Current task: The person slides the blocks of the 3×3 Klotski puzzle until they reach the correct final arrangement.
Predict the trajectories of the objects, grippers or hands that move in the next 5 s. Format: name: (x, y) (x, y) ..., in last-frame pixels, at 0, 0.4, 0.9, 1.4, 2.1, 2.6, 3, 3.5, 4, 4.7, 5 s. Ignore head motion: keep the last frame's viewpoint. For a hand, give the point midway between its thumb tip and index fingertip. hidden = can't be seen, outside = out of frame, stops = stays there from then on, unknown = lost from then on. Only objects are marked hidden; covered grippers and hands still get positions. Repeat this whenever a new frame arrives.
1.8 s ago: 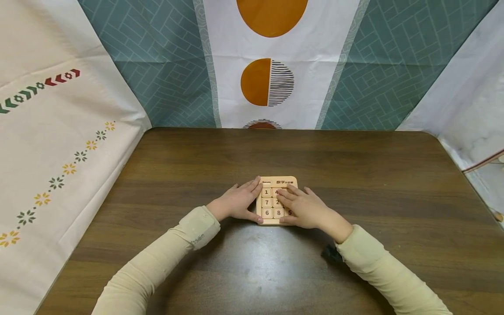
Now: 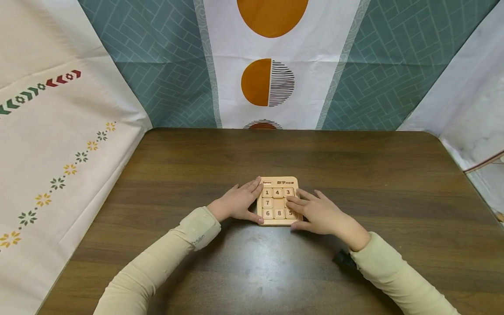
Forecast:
wooden tile numbered 1: (267, 192) (267, 192) (267, 192) (267, 192) (267, 198) (267, 202) stops
wooden tile numbered 4: (277, 192) (277, 192) (277, 192) (277, 192) (277, 192) (277, 192) (277, 192) (269, 192) stops
wooden tile numbered 7: (268, 203) (272, 203) (278, 203) (278, 203) (278, 203) (278, 203) (278, 203) (278, 202) (278, 202) (278, 193) (278, 193)

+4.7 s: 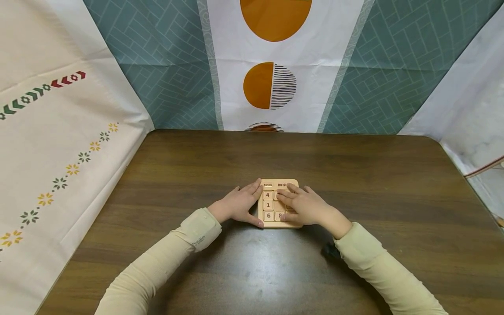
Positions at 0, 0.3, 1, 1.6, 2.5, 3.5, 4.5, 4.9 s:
wooden tile numbered 4: (268, 195) (268, 195) (268, 195) (268, 195) (268, 195) (268, 195) (279, 194) (279, 194)
right hand: (276, 208) (281, 210) (279, 218) unknown

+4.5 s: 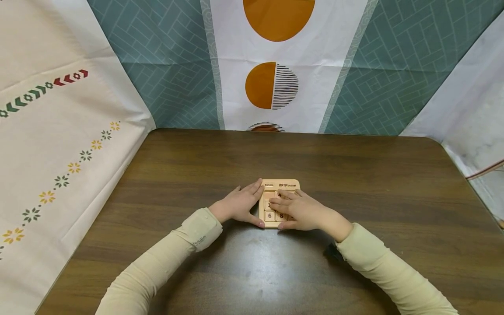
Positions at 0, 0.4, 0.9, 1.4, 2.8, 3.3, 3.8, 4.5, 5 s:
wooden tile numbered 3: hidden hidden hidden hidden (291, 205) (291, 205) (291, 205) (292, 206) (293, 215)
wooden tile numbered 8: (281, 215) (281, 215) (281, 215) (281, 215) (279, 216) (270, 215) stops
right hand: (272, 216) (270, 210) (275, 207) (279, 221) (279, 231) (276, 230) (291, 229) (289, 222) (291, 231)

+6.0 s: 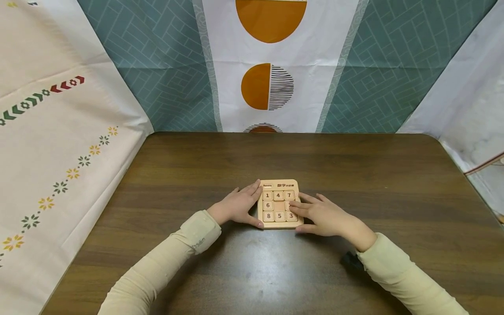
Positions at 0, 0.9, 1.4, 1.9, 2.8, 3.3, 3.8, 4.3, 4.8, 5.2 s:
wooden tile numbered 2: (289, 206) hidden hidden hidden (290, 205) (288, 195) stops
wooden tile numbered 4: (278, 195) (278, 197) (278, 201) (279, 205) (279, 205) (279, 205) (279, 205) (285, 205) (289, 205) (289, 205)
wooden tile numbered 7: (289, 195) (289, 195) (289, 195) (287, 196) (278, 195) stops
right hand: (289, 219) (276, 212) unknown

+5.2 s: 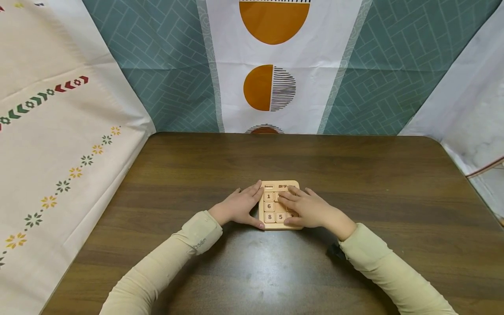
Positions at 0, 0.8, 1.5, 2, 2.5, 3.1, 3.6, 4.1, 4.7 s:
wooden tile numbered 2: (290, 196) (289, 197) (280, 196) stops
wooden tile numbered 3: (292, 217) (292, 217) (292, 217) (292, 217) (292, 217) (292, 216) (291, 206) stops
wooden tile numbered 4: (291, 206) (291, 206) (291, 206) (291, 206) (290, 197) stops
wooden tile numbered 5: (280, 217) (280, 217) (280, 217) (280, 217) (280, 217) (280, 217) (280, 217) (281, 217) (292, 216)
wooden tile numbered 7: (280, 197) (282, 209) stops
right hand: (279, 210) (286, 213) (280, 211) (289, 219) (287, 209) (292, 226) (290, 216) (282, 231) (290, 228)

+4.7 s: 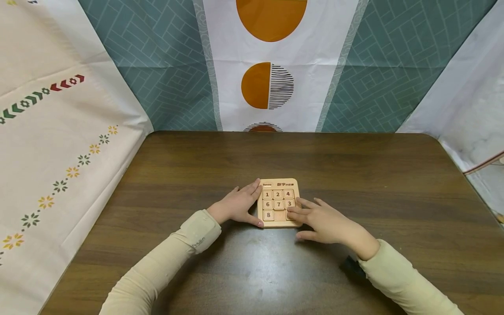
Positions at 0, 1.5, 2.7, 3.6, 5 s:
wooden tile numbered 4: (288, 193) (288, 193) (288, 193) (278, 194) (278, 194)
right hand: (288, 226) (285, 220) (280, 220) (275, 209) (282, 217)

